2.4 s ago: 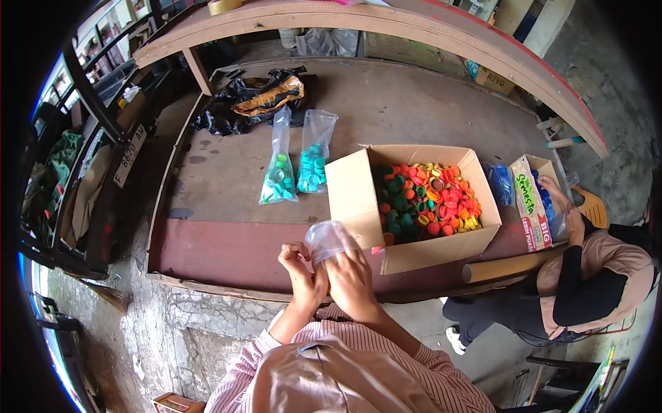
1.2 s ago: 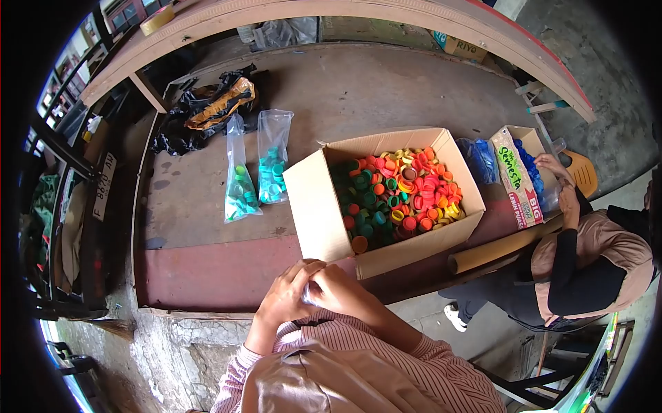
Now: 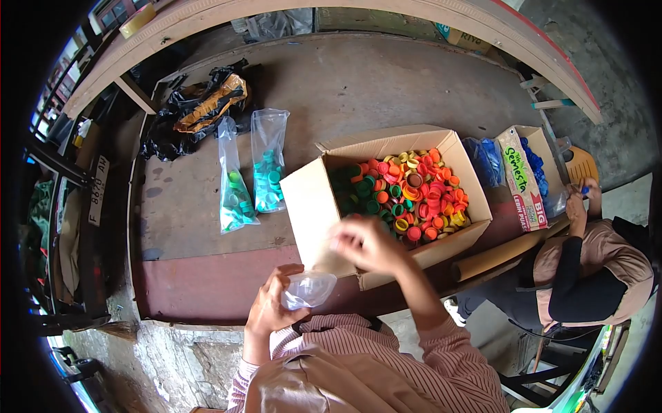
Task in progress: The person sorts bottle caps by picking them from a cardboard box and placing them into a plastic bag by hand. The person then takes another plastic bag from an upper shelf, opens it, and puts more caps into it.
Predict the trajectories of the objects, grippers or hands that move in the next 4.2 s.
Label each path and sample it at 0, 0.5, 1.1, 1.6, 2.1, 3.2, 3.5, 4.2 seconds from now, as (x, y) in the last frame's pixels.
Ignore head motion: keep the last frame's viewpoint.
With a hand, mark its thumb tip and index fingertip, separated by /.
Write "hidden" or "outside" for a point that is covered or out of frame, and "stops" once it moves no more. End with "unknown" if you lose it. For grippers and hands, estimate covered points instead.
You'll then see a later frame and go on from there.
small clear plastic bag: (308, 290) (287, 278) (288, 275) (291, 272) (294, 258) (296, 267) (298, 267) (297, 273)
teal bottle cap: hidden hidden (316, 254) (302, 262) (303, 252) (295, 263) (299, 263) (298, 270)
left hand: (311, 305)/(288, 285) (289, 289)/(269, 278) (300, 290)/(278, 264) (301, 285)/(289, 280) (279, 268)/(283, 251) (280, 281)/(282, 250) (283, 278)/(286, 248) (281, 283)/(283, 254)
right hand: (335, 244)/(332, 243) (353, 198)/(352, 199) (329, 258)/(323, 253) (309, 264)/(309, 258) (311, 261)/(309, 253) (388, 234)/(386, 222) (385, 237)/(384, 221) (376, 240)/(379, 230)

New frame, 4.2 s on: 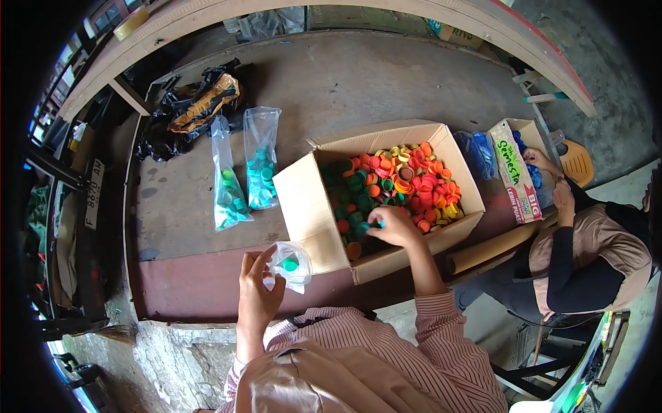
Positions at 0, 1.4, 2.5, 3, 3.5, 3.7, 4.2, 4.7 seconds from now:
teal bottle cap: hidden hidden (319, 267) (289, 267) (288, 269) (290, 270) stops
right hand: (369, 234)/(371, 224) (304, 278)/(301, 254) (319, 276)/(315, 262) (348, 226)/(350, 218) (367, 225)/(362, 217) (383, 224)/(376, 213) (376, 214)/(380, 210) (386, 211)/(378, 223)

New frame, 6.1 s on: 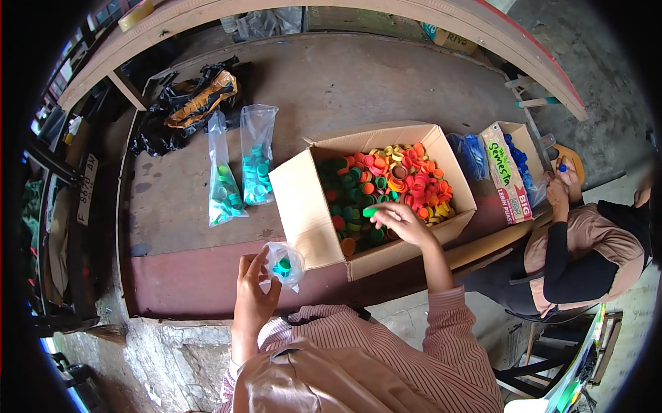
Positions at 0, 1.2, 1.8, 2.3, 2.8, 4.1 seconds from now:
right hand: (374, 214)/(369, 215) (383, 228)/(376, 222) (384, 208)/(378, 202) (380, 215)/(376, 213) (369, 214)/(370, 217) (371, 225)/(371, 225)

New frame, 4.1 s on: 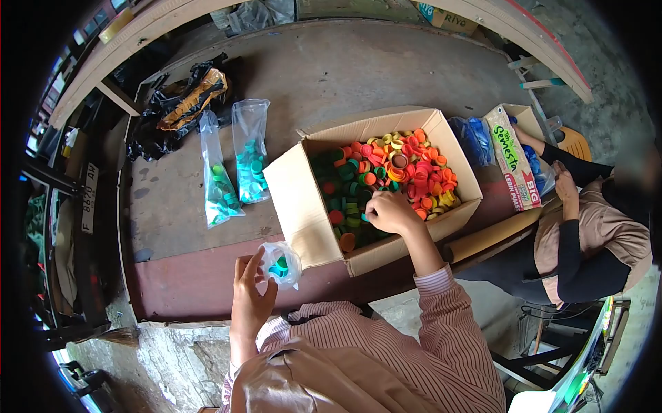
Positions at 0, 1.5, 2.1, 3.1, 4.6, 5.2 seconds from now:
right hand: (371, 219)/(371, 219) (355, 237)/(349, 236) (371, 221)/(371, 214) (363, 218)/(364, 222) (365, 241)/(360, 237) (367, 246)/(359, 225)

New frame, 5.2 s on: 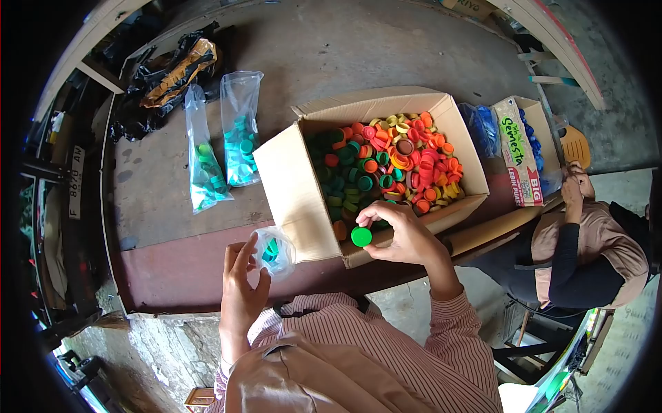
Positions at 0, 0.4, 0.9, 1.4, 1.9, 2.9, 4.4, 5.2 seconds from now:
small clear plastic bag: (272, 252) (273, 252) (272, 251) (275, 251) (276, 251) (274, 255) (266, 254) (261, 264)
tall teal bottle cap: hidden hidden hidden hidden hidden hidden (378, 230) (313, 240)
left hand: (260, 272)/(256, 235) (259, 271)/(256, 234) (259, 272)/(255, 235) (260, 269)/(260, 232) (260, 270)/(259, 233) (259, 274)/(258, 237) (255, 274)/(248, 238) (254, 288)/(238, 248)
right hand: (369, 244)/(362, 222) (359, 222)/(358, 215) (369, 224)/(364, 221) (350, 205)/(351, 198) (350, 211)/(349, 212) (345, 229)/(345, 224) (384, 245)/(363, 218) (329, 233)/(306, 229)

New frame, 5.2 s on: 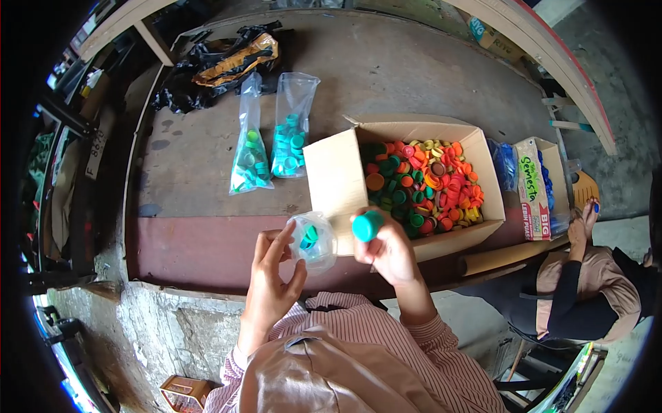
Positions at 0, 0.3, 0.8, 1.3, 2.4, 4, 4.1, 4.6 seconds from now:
small clear plastic bag: (311, 242) (307, 241) (302, 228) (306, 223) (313, 228) (308, 223) (309, 223) (314, 225)
tall teal bottle cap: (367, 225) (400, 215) hidden hidden hidden hidden hidden hidden
wide green bottle cap: hidden hidden hidden hidden hidden (398, 170) (402, 173) (318, 227)
left hand: (298, 265)/(294, 222) (294, 261)/(292, 221) (288, 251)/(286, 211) (291, 245)/(290, 205) (299, 246)/(299, 209) (296, 242)/(294, 206) (297, 242)/(295, 205) (301, 243)/(300, 206)
right hand: (384, 220)/(361, 216) (399, 216)/(401, 208) (378, 155)/(379, 153) (365, 151)/(365, 154) (402, 174)/(406, 165) (400, 174)/(403, 161) (405, 177)/(409, 164) (332, 235)/(319, 208)

